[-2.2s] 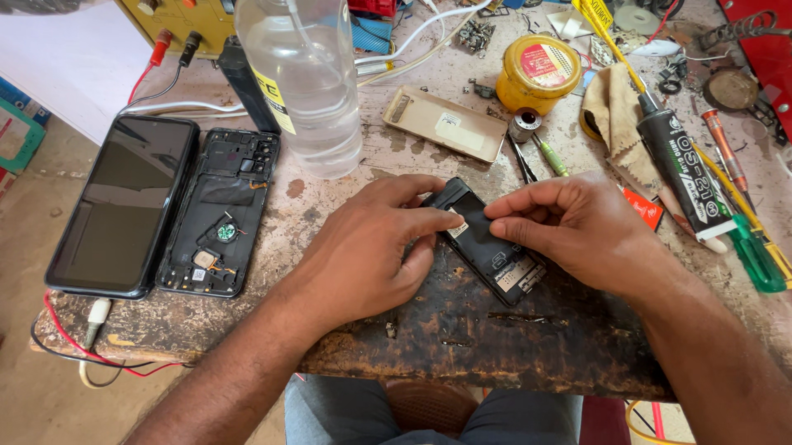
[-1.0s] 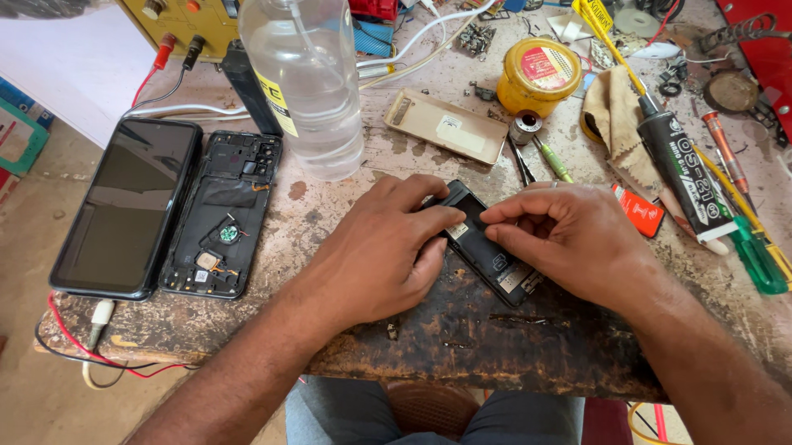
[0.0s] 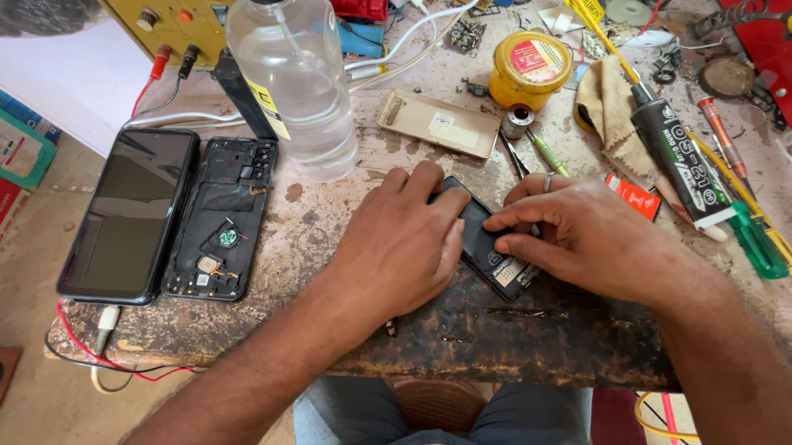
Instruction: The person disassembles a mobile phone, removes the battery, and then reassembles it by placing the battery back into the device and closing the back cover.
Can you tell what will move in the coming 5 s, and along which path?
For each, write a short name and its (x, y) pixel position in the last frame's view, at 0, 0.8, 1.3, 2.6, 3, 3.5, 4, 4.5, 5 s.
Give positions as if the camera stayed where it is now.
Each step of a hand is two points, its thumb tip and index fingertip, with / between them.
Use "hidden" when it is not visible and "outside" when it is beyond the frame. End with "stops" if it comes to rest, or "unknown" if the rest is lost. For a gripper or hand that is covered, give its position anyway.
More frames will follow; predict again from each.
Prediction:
black phone with open back and white labels: (483, 240) (510, 256) (508, 251) (456, 275) (440, 258) (438, 243) (444, 240) (449, 246) (456, 249)
metal tweezers: (517, 163) (517, 163) (517, 163) (578, 209) (523, 334) (488, 301) (493, 300) (498, 312) (564, 294)
left hand: (459, 232)/(459, 200) (493, 238)/(493, 229) (511, 250)/(501, 228) (466, 325)/(466, 261) (448, 301)/(449, 238) (442, 283)/(447, 226) (447, 281)/(452, 223) (452, 286)/(456, 230) (465, 288)/(475, 244)
right hand: (500, 249)/(489, 225) (522, 324)/(550, 268) (522, 322)/(548, 268) (587, 239)/(588, 191) (494, 299)/(499, 287) (469, 284)/(470, 270) (473, 291)/(473, 268) (482, 307)/(481, 286) (540, 288)/(556, 263)

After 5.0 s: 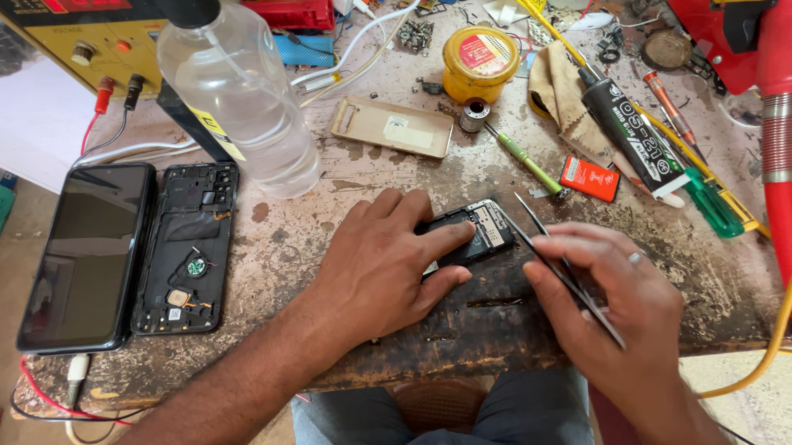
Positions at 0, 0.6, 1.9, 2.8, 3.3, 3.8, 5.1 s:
black phone with open back and white labels: (450, 240) (453, 231) (460, 233) (468, 257) (493, 244) (464, 170) (460, 176)
metal tweezers: (561, 269) (558, 243) (570, 242) (572, 252) (616, 275) (592, 259) (513, 235)
left hand: (465, 277)/(469, 232) (471, 278)/(484, 234) (472, 287)/(492, 242) (456, 294)/(405, 199) (472, 227)/(397, 151) (465, 154)/(452, 119) (461, 160)/(457, 115)
right hand: (537, 266)/(549, 240) (508, 269)/(517, 240) (514, 270)/(530, 247) (511, 313)/(532, 252) (531, 298)/(573, 256) (529, 285)/(542, 221) (479, 135)/(460, 127)

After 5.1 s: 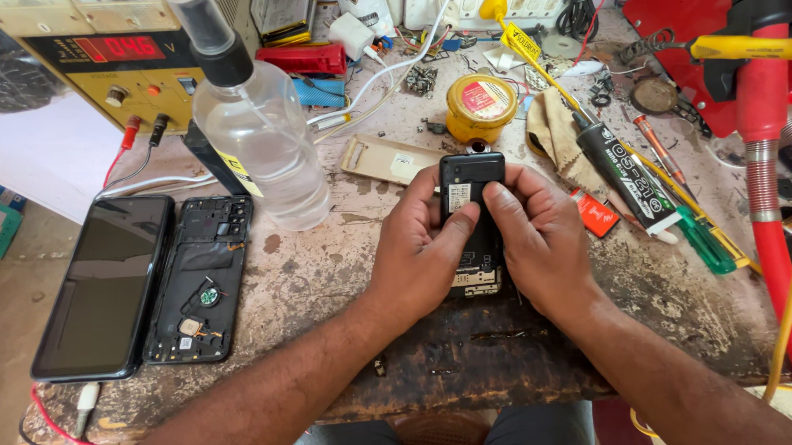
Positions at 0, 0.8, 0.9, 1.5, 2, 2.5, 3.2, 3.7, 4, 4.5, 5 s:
black phone with open back and white labels: (471, 225) (486, 221) (487, 222) (486, 228) (479, 219) (489, 221) (496, 227) (493, 225) (493, 227) (480, 214) (470, 203)
left hand: (473, 210)/(468, 168) (495, 217)/(486, 172) (494, 218)/(485, 174) (491, 214)/(485, 173) (474, 195)/(477, 174) (485, 199)/(489, 179) (491, 197)/(499, 179) (484, 201)/(493, 160) (483, 197)/(493, 171) (482, 200)/(469, 148) (470, 195)/(445, 127)
right hand: (490, 188)/(472, 179) (506, 193)/(482, 182) (508, 196)/(484, 184) (528, 188)/(492, 187) (498, 202)/(481, 186) (509, 198)/(497, 192) (518, 192)/(499, 190) (515, 199)/(514, 151) (513, 191)/(509, 159) (510, 208)/(501, 158) (482, 235)/(471, 181)

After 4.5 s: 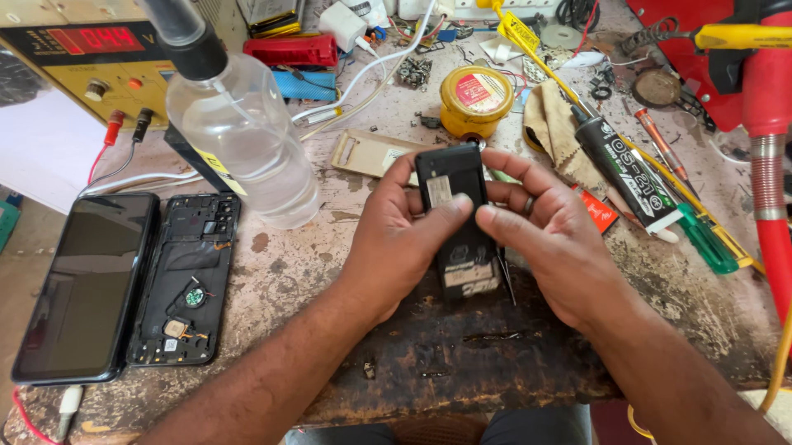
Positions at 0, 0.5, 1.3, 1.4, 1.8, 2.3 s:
black phone with open back and white labels: (458, 221) (448, 208) (451, 215) (431, 196) (415, 174) (416, 182)
left hand: (459, 207)/(447, 151) (446, 202)/(421, 129) (448, 198)/(427, 133) (431, 188)/(395, 125) (443, 202)/(419, 145) (448, 209)/(443, 162)
right hand: (488, 215)/(481, 161) (460, 243)/(452, 184) (460, 247)/(457, 185) (483, 211)/(464, 168) (473, 229)/(471, 163) (473, 242)/(469, 168)

